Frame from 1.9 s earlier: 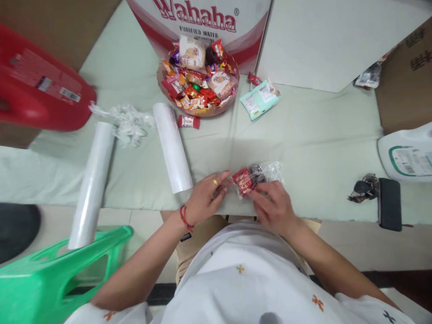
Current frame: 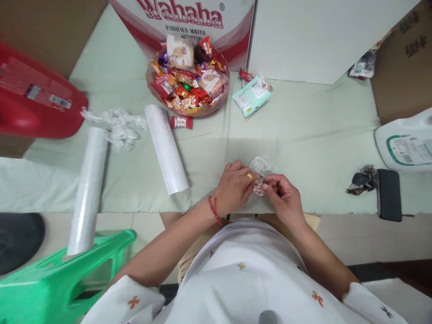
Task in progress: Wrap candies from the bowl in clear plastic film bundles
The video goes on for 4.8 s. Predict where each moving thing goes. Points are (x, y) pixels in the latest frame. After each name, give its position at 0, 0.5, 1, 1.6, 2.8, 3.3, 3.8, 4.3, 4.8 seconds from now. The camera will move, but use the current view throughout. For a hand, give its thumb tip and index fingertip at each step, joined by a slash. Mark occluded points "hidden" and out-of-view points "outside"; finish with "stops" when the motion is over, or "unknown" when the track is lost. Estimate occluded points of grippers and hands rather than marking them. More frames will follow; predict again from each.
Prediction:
candy bundle wrapped in clear film: (259, 182) (260, 180) (262, 178) (253, 171) (264, 166) (269, 180) outside (358, 78) (358, 78)
left hand: (258, 180)/(258, 182) (261, 180)/(263, 176) (260, 176)/(263, 175) (255, 174)/(251, 165) (257, 174)/(262, 165) (252, 166)/(252, 183) (241, 181)/(245, 182) (241, 185)/(236, 197) (194, 198)/(193, 198)
right hand: (264, 186)/(263, 181) (266, 177)/(264, 180) (263, 162)/(265, 162) (259, 176)/(254, 179) (266, 176)/(263, 159) (272, 189)/(269, 173) (425, 128)/(419, 123) (303, 175)/(303, 183) (260, 142)/(262, 147)

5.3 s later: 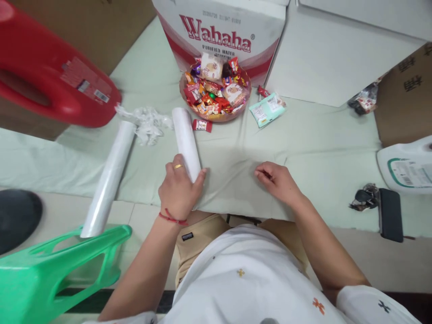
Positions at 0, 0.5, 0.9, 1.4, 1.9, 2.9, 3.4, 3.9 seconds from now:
clear plastic film sheet: (149, 128) (149, 128) (149, 128) (146, 124) (145, 147) (273, 159) (268, 160) (261, 155)
crumpled clear plastic film scrap: (154, 119) (154, 119) (154, 119) (154, 119) (157, 148) (234, 157) (227, 149) (227, 149)
left hand: (204, 170)/(183, 156) (178, 173)/(180, 172) (170, 181)/(178, 176) (164, 138)/(145, 123) (147, 148)/(140, 147) (230, 159)/(230, 166) (259, 163)/(255, 155) (248, 140)/(245, 146)
right hand: (257, 172)/(257, 178) (297, 171)/(295, 174) (292, 171)/(297, 183) (291, 172)/(298, 186) (291, 171)/(299, 184) (280, 161)/(280, 161) (275, 166)/(277, 165) (276, 166)/(275, 163)

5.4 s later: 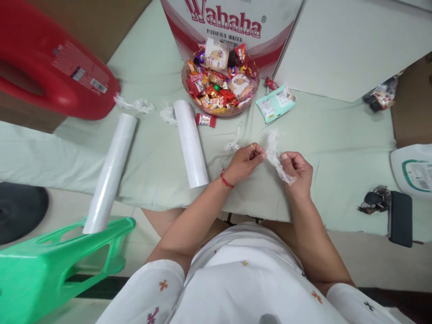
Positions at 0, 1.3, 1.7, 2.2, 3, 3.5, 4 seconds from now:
clear plastic film sheet: (275, 157) (280, 163) (278, 162) (272, 170) (272, 172) (273, 180) (277, 171)
left hand: (268, 154)/(262, 156) (273, 160)/(265, 163) (278, 167)/(269, 170) (272, 152)/(263, 159) (266, 146)/(259, 161) (258, 175)/(266, 174) (280, 182)/(276, 183)
right hand: (285, 155)/(281, 159) (299, 161)/(292, 166) (284, 149)/(282, 155) (282, 158)/(278, 159) (284, 163)/(280, 169) (291, 164)/(286, 170) (284, 170)/(282, 167)

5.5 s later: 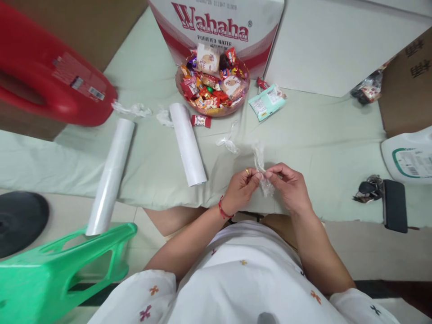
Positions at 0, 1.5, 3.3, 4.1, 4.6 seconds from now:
clear plastic film sheet: (263, 173) (272, 178) (259, 164) (265, 166) (262, 171)
left hand: (264, 173)/(261, 182) (230, 162)/(245, 171) (230, 137)/(235, 146) (239, 145)/(237, 154) (239, 147)/(240, 156)
right hand: (266, 173)/(267, 174) (308, 150)/(303, 159) (275, 172)/(277, 170) (266, 194)/(255, 193) (261, 195)/(251, 191)

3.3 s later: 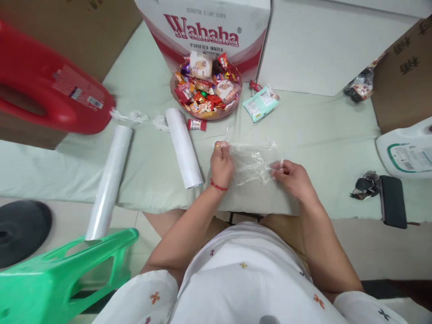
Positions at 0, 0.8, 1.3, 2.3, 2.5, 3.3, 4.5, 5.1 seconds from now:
clear plastic film sheet: (254, 164) (259, 165) (257, 171) (260, 182) (259, 180) (264, 171) (270, 169) (272, 170)
left hand: (225, 139)/(231, 148) (234, 146)/(233, 155) (235, 149)/(235, 157) (244, 189)/(248, 187) (235, 199)/(240, 187) (234, 204)/(236, 185) (262, 166)/(258, 148) (261, 165)/(258, 148)
right hand: (270, 172)/(273, 169) (261, 193)/(251, 192) (257, 195)/(247, 191) (259, 159)/(258, 156) (257, 156)/(260, 156) (305, 134)/(305, 152) (291, 177)/(293, 177) (299, 185)/(300, 187)

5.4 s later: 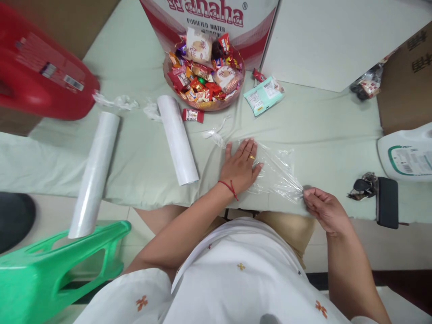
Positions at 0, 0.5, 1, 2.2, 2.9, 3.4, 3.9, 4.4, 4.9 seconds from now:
right hand: (305, 191)/(306, 198) (308, 191)/(310, 198) (292, 147)/(298, 150) (269, 132)/(278, 132) (262, 146)/(261, 145) (261, 138)/(266, 137) (260, 140)/(260, 142) (262, 143)/(259, 144) (261, 145)/(260, 147)

